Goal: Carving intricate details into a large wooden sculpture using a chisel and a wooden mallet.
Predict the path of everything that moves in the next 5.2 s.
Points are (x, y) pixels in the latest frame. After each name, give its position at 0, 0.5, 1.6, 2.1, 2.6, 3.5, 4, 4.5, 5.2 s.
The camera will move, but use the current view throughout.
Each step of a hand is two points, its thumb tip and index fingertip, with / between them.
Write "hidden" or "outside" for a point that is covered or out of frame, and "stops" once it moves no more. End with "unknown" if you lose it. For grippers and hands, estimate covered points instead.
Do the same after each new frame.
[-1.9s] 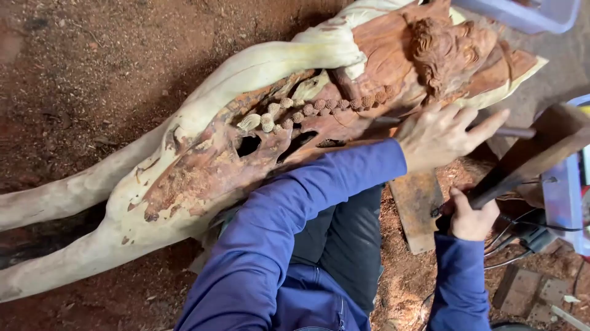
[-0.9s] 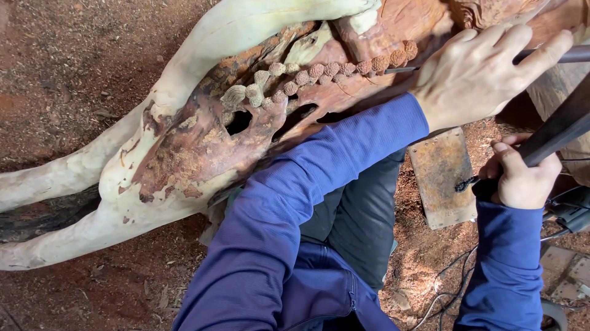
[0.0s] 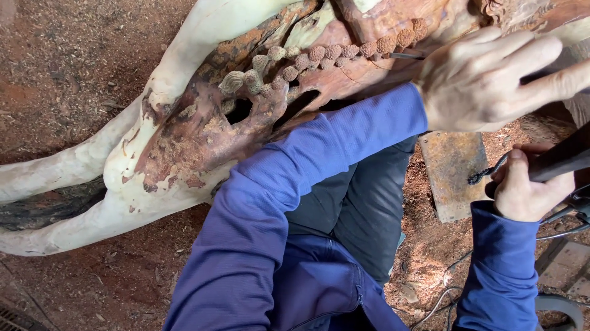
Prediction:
chisel with dark handle: (539, 75) (561, 108) (568, 146) (130, 99) (279, 100) (554, 101) (507, 69) (509, 63) (400, 50)
wooden mallet: (562, 158) (555, 173) (555, 191) (231, 151) (261, 168) (528, 149) (527, 144) (529, 140) (528, 150)
left hand: (547, 70)/outside (557, 111)/(560, 83) (539, 137)/(537, 120) (127, 112)/(111, 124) unknown
right hand: (516, 150)/(519, 152) (505, 162)/(506, 158) (475, 180)/(491, 179) (272, 186)/(271, 172) (276, 178)/(273, 160) (475, 156)/(482, 151) (485, 146)/(490, 140) (488, 140)/(505, 131) (503, 139)/(509, 135)

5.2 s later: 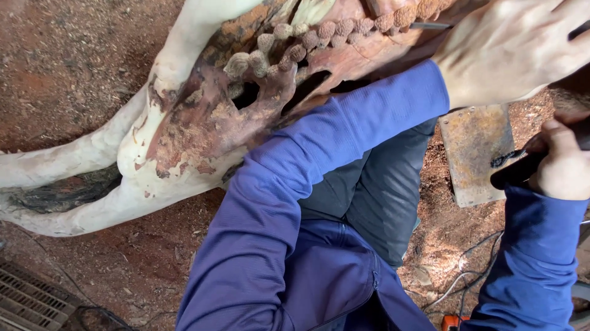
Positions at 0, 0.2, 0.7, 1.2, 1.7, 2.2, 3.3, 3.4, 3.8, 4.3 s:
chisel with dark handle: (435, 26) (437, 25) (435, 28) (436, 30) (444, 31) outside (493, 236) (470, 230) (529, 164) (559, 208)
wooden mallet: (576, 136) (541, 170) (529, 176) (524, 181) (559, 170) outside (503, 169) (477, 170) (544, 172) (579, 225)
left hand: (560, 42)/(575, 46) (553, 49)/(551, 61) (544, 73)/(529, 89) (549, 73)/(536, 82) (543, 74)/(534, 89) outside (475, 230)/(468, 210) (452, 224)/(451, 209) (505, 156)/(517, 142) (529, 169)/(546, 176)
right hand: (546, 124)/(555, 120) (562, 123)/(567, 114) (559, 144)/(541, 165) (541, 149)/(548, 147) (531, 153)/(545, 154) (547, 157)/(549, 160) (447, 189)/(451, 191) (430, 195)/(436, 195) (467, 183)/(473, 185) (491, 198)/(498, 195)

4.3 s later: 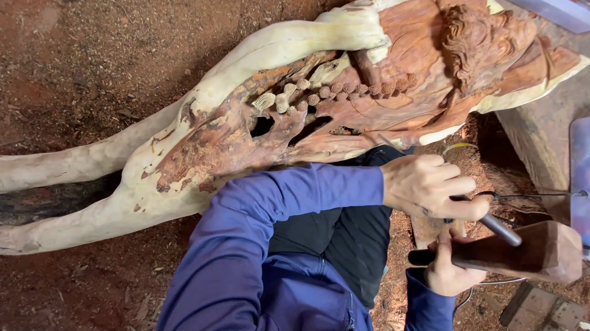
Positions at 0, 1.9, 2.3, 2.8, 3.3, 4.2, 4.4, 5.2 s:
chisel with dark handle: (489, 221) hidden (487, 152) (474, 178) (458, 187) (444, 196) (442, 195) (456, 256)
wooden mallet: (507, 255) (460, 210) (488, 194) (472, 217) (464, 224) (445, 225) (442, 222) (401, 204)
left hand: (468, 193)/(479, 199) (458, 128)/(463, 136) (454, 142)/(487, 136) (464, 169)/(472, 162) (456, 176)/(447, 166) (441, 191)/(436, 174) (439, 192)/(432, 173) (432, 235)/(448, 236)
right hand: (444, 233)/(449, 232) (476, 179)/(478, 173) (459, 190)/(470, 188) (430, 213)/(440, 214) (418, 221)/(425, 223) (391, 227)/(392, 225) (388, 227)/(391, 230) (383, 243)/(383, 249)

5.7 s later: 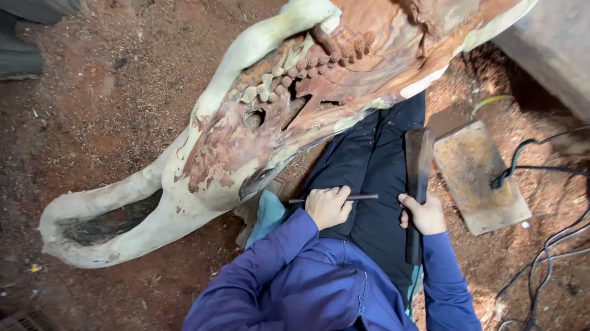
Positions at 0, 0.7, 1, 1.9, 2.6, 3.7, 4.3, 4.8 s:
chisel with dark handle: (350, 197) (301, 216) (353, 212) (518, 54) (506, 41) (501, 42) (498, 69) (487, 91)
wooden mallet: (417, 184) (431, 206) (470, 241) (542, 98) (528, 92) (538, 110) (519, 120) (505, 139)
left hand: (350, 201)/(344, 198) (299, 223)/(294, 213) (346, 217)/(344, 211) (486, 56)/(504, 35) (499, 44)/(493, 25) (499, 48)/(489, 31) (476, 68)/(486, 53) (460, 92)/(475, 73)
right hand: (401, 198)/(403, 200) (413, 227)/(432, 225) (441, 256)/(449, 248) (487, 124)/(496, 127) (490, 110)/(496, 110) (505, 107)/(520, 108) (482, 126)/(495, 128) (459, 151)/(469, 153)

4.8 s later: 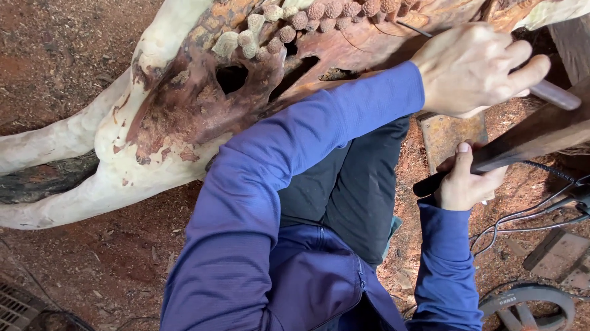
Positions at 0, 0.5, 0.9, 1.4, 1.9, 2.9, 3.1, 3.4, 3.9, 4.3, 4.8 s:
chisel with dark handle: (542, 89) (551, 94) (554, 87) (563, 77) (551, 93) (548, 91) (547, 89) (561, 89) (542, 111) (542, 115) (409, 157)
wooden mallet: (525, 143) (524, 144) (529, 142) (538, 147) (534, 146) (526, 146) (525, 146) (545, 156) (540, 160) (538, 170) (477, 167)
left hand: (504, 81)/(539, 62) (517, 81)/(542, 68) (529, 75)/(543, 62) (540, 73)/(558, 50) (530, 91)/(537, 66) (521, 91)/(526, 74) (509, 84)/(527, 71) (541, 90)/(560, 63) (525, 110)/(545, 84) (521, 115)/(541, 89) (455, 163)/(469, 138)
right hand: (469, 145)/(479, 149) (473, 145)/(481, 148) (479, 141)/(488, 146) (486, 139)/(499, 145) (462, 152)/(475, 154) (465, 152)/(473, 153) (466, 151)/(475, 151) (482, 149)/(489, 151) (477, 156)/(501, 155) (467, 161)/(486, 162) (422, 177)/(429, 180)

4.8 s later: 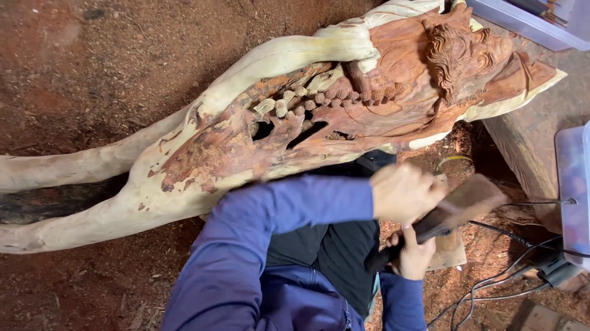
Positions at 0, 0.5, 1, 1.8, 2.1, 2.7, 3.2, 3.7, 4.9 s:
chisel with dark handle: (392, 199) (325, 220) (359, 210) (327, 140) (327, 141) (333, 138) (331, 140) (333, 142) (359, 156)
wooden mallet: (444, 216) (359, 237) (358, 232) (356, 229) (354, 231) (355, 230) (355, 231) (317, 238) (317, 241)
left hand: (427, 207)/(435, 188) (322, 225)/(321, 218) (356, 246)/(343, 248) (338, 152)/(340, 141) (337, 149)/(341, 143) (343, 146)/(347, 138) (343, 146)/(350, 139) (346, 145)/(348, 140) (368, 160)/(363, 158)
right hand: (403, 223)/(408, 226) (348, 257)/(349, 254) (349, 248)/(350, 246) (343, 241)/(343, 244) (342, 242)/(342, 244) (341, 241)/(345, 243) (341, 242)/(348, 245) (331, 254)/(341, 241) (341, 250)/(342, 232)

